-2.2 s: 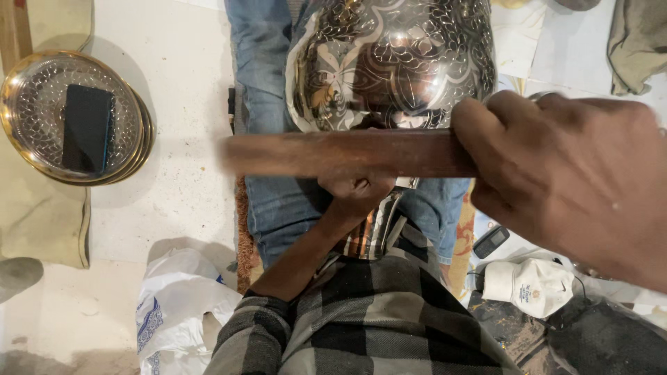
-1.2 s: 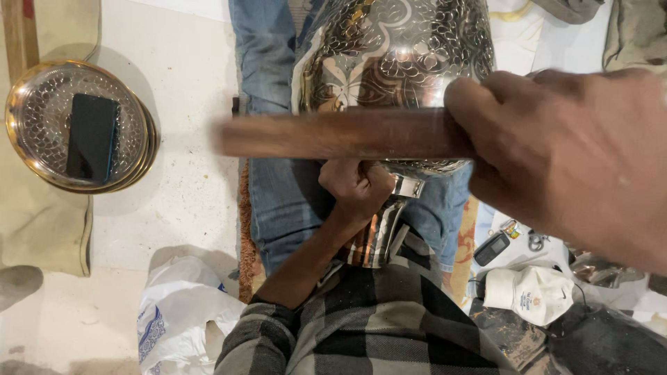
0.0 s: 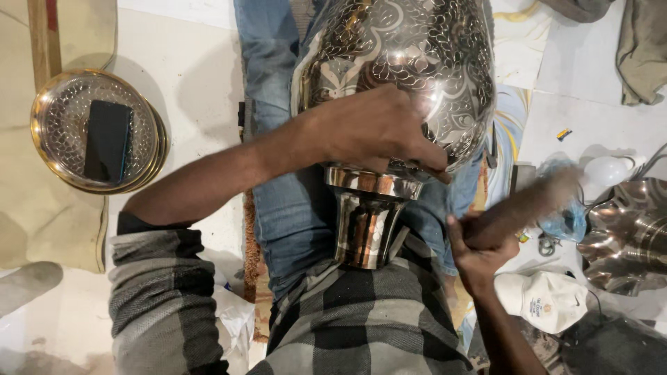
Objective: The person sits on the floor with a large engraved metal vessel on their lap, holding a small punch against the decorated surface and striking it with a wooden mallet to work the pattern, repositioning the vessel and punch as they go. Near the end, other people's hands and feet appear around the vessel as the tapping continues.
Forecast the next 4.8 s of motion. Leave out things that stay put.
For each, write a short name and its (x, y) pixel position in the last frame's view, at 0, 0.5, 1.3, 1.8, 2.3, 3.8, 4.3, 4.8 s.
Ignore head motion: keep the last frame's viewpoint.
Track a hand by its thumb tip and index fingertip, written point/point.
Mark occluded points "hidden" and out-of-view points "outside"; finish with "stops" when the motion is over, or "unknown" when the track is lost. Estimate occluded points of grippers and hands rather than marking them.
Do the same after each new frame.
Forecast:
wooden mallet stick: (519, 210) (471, 167) (388, 144) (334, 162) (364, 63) (462, 131) (569, 196) (459, 140)
small metal punch: (436, 173) hidden hidden hidden (368, 126) hidden (432, 157) hidden
large engraved metal vase: (396, 83) (398, 87) (388, 87) (384, 83) (378, 77) (380, 81) (388, 77) (388, 84)
left hand: (412, 152)/(443, 168) (397, 154)/(428, 142) (364, 166)/(369, 153) (366, 161)/(369, 172) (365, 131)/(363, 110) (391, 127)/(433, 130) (411, 133)/(441, 156) (379, 129)/(425, 130)
right hand: (456, 216)/(469, 218) (498, 224)/(509, 209) (500, 170)/(511, 147) (449, 170)/(465, 142) (441, 174)/(451, 132) (498, 218)/(516, 191) (457, 219)/(474, 212) (511, 211)/(530, 188)

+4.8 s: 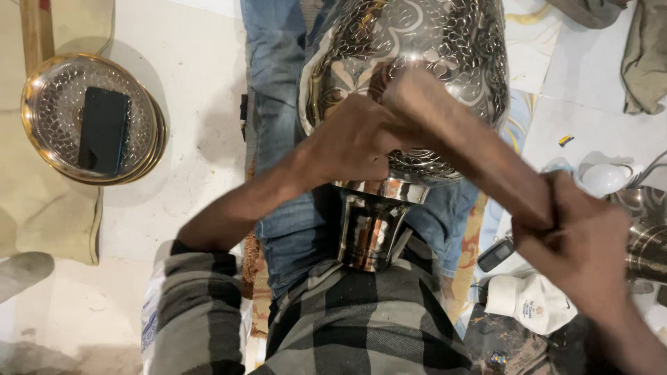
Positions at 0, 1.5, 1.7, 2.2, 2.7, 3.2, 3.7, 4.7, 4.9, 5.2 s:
wooden mallet stick: (471, 148) (375, 64) (382, 42) (410, 99) (386, 54) (431, 124) (500, 143) (440, 105) (419, 94) (391, 101)
small metal punch: hidden (385, 116) (382, 118) (393, 124) (404, 129) (421, 134) (439, 139) (406, 129) (397, 130) hidden
large engraved metal vase: (404, 89) (397, 80) (403, 74) (420, 67) (421, 69) (417, 70) (410, 67) (415, 72) (419, 68) (417, 76)
left hand: (392, 134)/(440, 138) (380, 133)/(378, 112) (368, 124)/(381, 108) (367, 133)/(388, 112) (377, 134)/(405, 121) (400, 141)/(427, 137) (405, 116)/(453, 132) (380, 126)/(409, 118) (372, 123)/(403, 113) (367, 136)/(383, 127)
right hand: (520, 222)/(541, 200) (475, 156)/(475, 108) (469, 152)/(471, 100) (538, 129)/(521, 89) (515, 168)/(524, 126) (525, 206)/(536, 166) (452, 219)/(466, 203) (528, 181)/(539, 146) (533, 170)/(539, 126) (511, 148)/(517, 105)

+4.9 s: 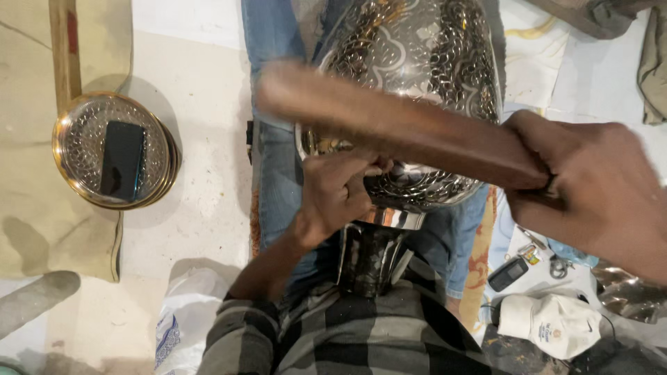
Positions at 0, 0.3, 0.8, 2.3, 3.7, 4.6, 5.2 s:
wooden mallet stick: (404, 127) (371, 140) (364, 170) (408, 137) (501, 209) (388, 106) (356, 132)
small metal punch: (381, 165) hidden hidden hidden (426, 180) (383, 149) (379, 136)
left hand: (357, 158)/(386, 149) (354, 170)/(369, 161) (350, 186)/(359, 178) (370, 155)/(406, 135) (407, 157)/(443, 174) (358, 148)/(388, 132) (359, 155)/(377, 146)
right hand: (520, 203)/(523, 159) (489, 186)/(492, 145) (496, 185)/(500, 168) (514, 188)/(526, 152) (478, 230)/(491, 227) (493, 168)/(508, 131) (484, 151)/(483, 135)

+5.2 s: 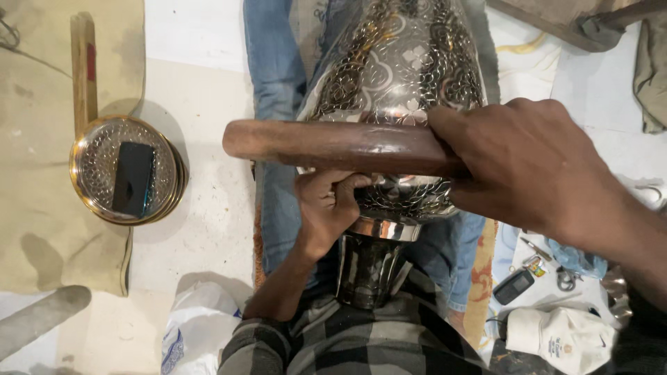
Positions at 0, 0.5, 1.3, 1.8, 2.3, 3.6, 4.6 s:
wooden mallet stick: (349, 147) (393, 45) (423, 85) (452, 142) (503, 168) (420, 130) (404, 72)
small metal punch: (370, 150) (366, 140) (393, 149) (408, 165) (423, 169) (393, 158) (379, 135)
left hand: (353, 168)/(369, 160) (366, 148)/(368, 126) (366, 152)/(395, 127) (375, 169)/(420, 156) (396, 158)/(441, 164) (368, 155)/(400, 138) (367, 144)/(378, 120)
right hand: (468, 162)/(466, 146) (443, 116)/(447, 86) (504, 173)/(513, 149) (487, 200)/(500, 192) (442, 235)/(458, 225) (494, 196)/(504, 175) (473, 154)/(476, 132)

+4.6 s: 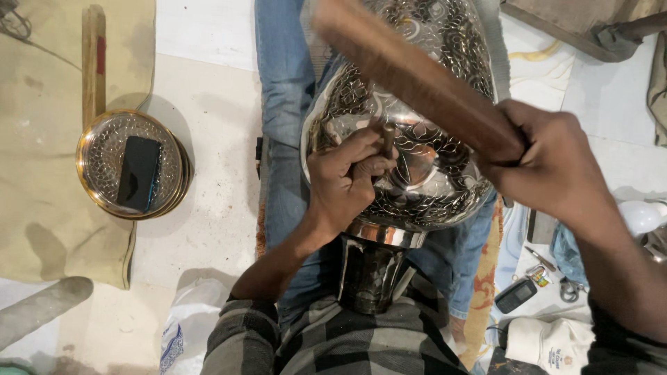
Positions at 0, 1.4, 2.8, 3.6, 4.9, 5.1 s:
wooden mallet stick: (417, 79) (480, 107) (485, 235) (416, 176) (510, 238) (489, 253)
small metal punch: (388, 144) (418, 155) (388, 162) hidden (458, 215) (455, 220)
large engraved metal vase: (401, 125) (396, 125) (410, 131) (410, 129) (415, 126) (415, 124)
left hand: (376, 152)/(388, 128) (385, 154)/(421, 140) (394, 179)/(397, 154) (377, 184)/(389, 166) (430, 197)/(468, 218) (440, 199)/(471, 222)
right hand: (486, 167)/(490, 145) (513, 195)/(519, 177) (454, 260)/(463, 253) (531, 224)/(522, 190) (449, 279)/(469, 273) (450, 278)/(466, 274)

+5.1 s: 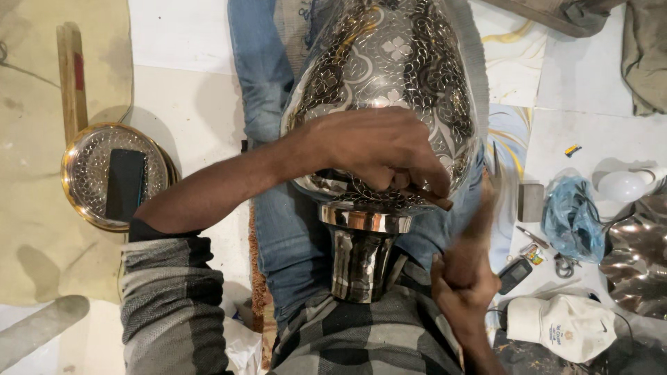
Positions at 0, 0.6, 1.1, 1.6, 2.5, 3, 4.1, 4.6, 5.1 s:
wooden mallet stick: (474, 231) (433, 141) (345, 139) (348, 137) (352, 127) (352, 112) (496, 118) (460, 190) (496, 217)
small metal punch: (430, 197) (387, 165) hidden hidden (386, 167) (391, 170) (416, 180) (419, 177) (421, 174)
left hand: (415, 178)/(446, 197) (373, 162)/(403, 140) (357, 178)/(356, 146) (361, 172)/(375, 159) (366, 172)/(386, 152) (369, 175)/(385, 153) (376, 188)/(415, 170) (398, 184)/(448, 190) (387, 161)/(433, 173)
right hand: (439, 260)/(454, 254) (530, 224)/(537, 196) (490, 189)/(485, 152) (484, 186)/(481, 153) (471, 180)/(462, 125) (473, 200)/(492, 162) (494, 213)/(517, 202) (458, 253)/(478, 241) (437, 246)/(449, 244)

